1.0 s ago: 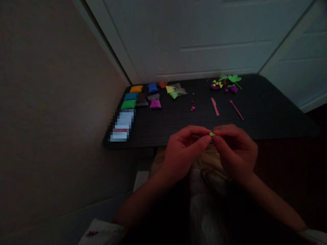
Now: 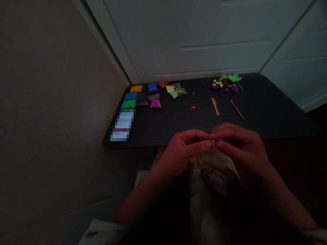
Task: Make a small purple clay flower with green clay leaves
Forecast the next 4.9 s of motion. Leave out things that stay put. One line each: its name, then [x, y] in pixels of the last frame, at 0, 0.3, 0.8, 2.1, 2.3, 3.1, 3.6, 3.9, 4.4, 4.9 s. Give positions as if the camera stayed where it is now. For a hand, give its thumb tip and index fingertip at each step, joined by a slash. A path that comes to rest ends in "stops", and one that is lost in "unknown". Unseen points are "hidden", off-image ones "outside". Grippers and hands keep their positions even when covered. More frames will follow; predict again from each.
small green clay leaf: [213, 143] [213, 143] [211, 131] [197, 113] [197, 113] [197, 113] [194, 110] stops
left hand: [212, 145]/[213, 141] [211, 142]/[212, 141] [193, 122]/[194, 123] [186, 101]/[187, 101] [186, 101]/[188, 102] [186, 102]/[188, 102] [192, 110]/[191, 109] [192, 108]/[193, 107] stops
right hand: [215, 146]/[211, 139] [214, 147]/[210, 141] [213, 134]/[210, 130] [199, 113]/[197, 113] [201, 115]/[197, 111] [202, 113]/[199, 113] [198, 111]/[195, 110] stops

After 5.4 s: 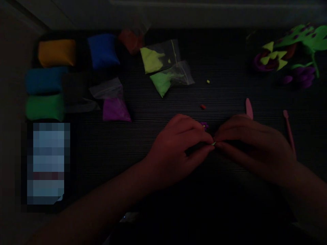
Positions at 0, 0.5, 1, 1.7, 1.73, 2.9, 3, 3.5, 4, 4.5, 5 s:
small green clay leaf: [214, 144] [214, 143] [214, 144] [215, 147] [215, 147] [204, 134] stops
left hand: [212, 147]/[215, 144] [211, 146]/[214, 143] [210, 146]/[213, 143] [212, 148]/[214, 145] [212, 148]/[214, 145] [198, 137]/[197, 130] [198, 136]/[199, 127] [199, 136]/[204, 123] stops
right hand: [220, 148]/[215, 143] [221, 148]/[215, 142] [220, 150]/[214, 141] [221, 154]/[216, 147] [222, 154]/[217, 147] [212, 139]/[210, 135] stops

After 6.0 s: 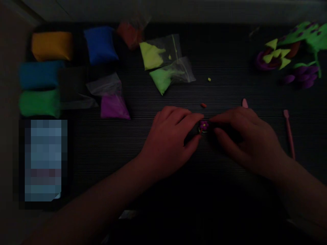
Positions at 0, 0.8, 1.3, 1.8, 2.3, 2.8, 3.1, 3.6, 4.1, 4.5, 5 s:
small green clay leaf: [203, 132] [209, 132] [208, 135] [209, 136] [219, 132] [215, 133] stops
small purple clay flower: [204, 126] [215, 127] [216, 132] [218, 132] [229, 133] [224, 135] stops
left hand: [197, 134]/[202, 118] [201, 133]/[200, 121] [207, 134]/[202, 127] [208, 133]/[202, 128] [210, 135]/[206, 129] [211, 141]/[209, 132] [212, 140]/[209, 134] [212, 142]/[212, 135] [214, 141]/[212, 135] [213, 141]/[213, 136] [215, 143]/[213, 128]
right hand: [216, 134]/[210, 123] [220, 138]/[216, 123] [218, 143]/[216, 127] [220, 149]/[217, 123] [224, 144]/[221, 134] [221, 146]/[216, 135] [221, 146]/[217, 135] [221, 146]/[215, 135] [220, 147]/[215, 135] [220, 148]/[216, 135] [221, 145]/[218, 133]

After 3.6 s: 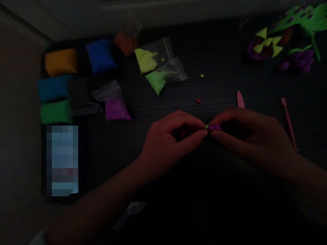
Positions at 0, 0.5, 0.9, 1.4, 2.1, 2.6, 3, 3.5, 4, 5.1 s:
small green clay leaf: [207, 127] [207, 127] [208, 129] [208, 128] [210, 134] [210, 134] [211, 133] [206, 131] [209, 135] [210, 133]
left hand: [206, 134]/[205, 128] [207, 133]/[206, 128] [206, 134]/[207, 129] [208, 135]/[207, 121] [207, 137]/[206, 129] [207, 135]/[206, 129] [205, 134]/[203, 120] [203, 131]/[201, 120] [204, 132]/[208, 123] [196, 128]/[198, 119]
right hand: [214, 138]/[209, 128] [214, 139]/[209, 127] [215, 140]/[209, 127] [214, 137]/[211, 126] [222, 140]/[214, 131] [220, 140]/[213, 130] [223, 135]/[216, 131] [223, 140]/[218, 119] [221, 134]/[216, 114] [218, 127]/[207, 116]

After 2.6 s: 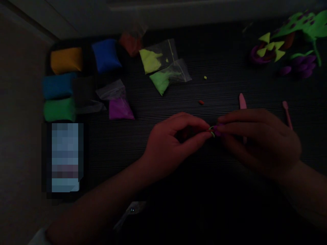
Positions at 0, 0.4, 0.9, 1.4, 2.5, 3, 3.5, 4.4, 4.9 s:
left hand: [210, 136]/[209, 130] [208, 135]/[207, 121] [206, 132]/[205, 121] [208, 132]/[211, 124] [199, 128]/[201, 119] [195, 127]/[200, 120] [197, 129]/[203, 126] [197, 128]/[202, 125] [207, 142]/[212, 139]
right hand: [222, 141]/[216, 131] [225, 136]/[220, 132] [226, 141]/[222, 120] [224, 135]/[220, 115] [220, 128]/[210, 117] [223, 138]/[214, 120] [226, 133]/[216, 124] [225, 124]/[218, 121] [227, 128]/[214, 125]

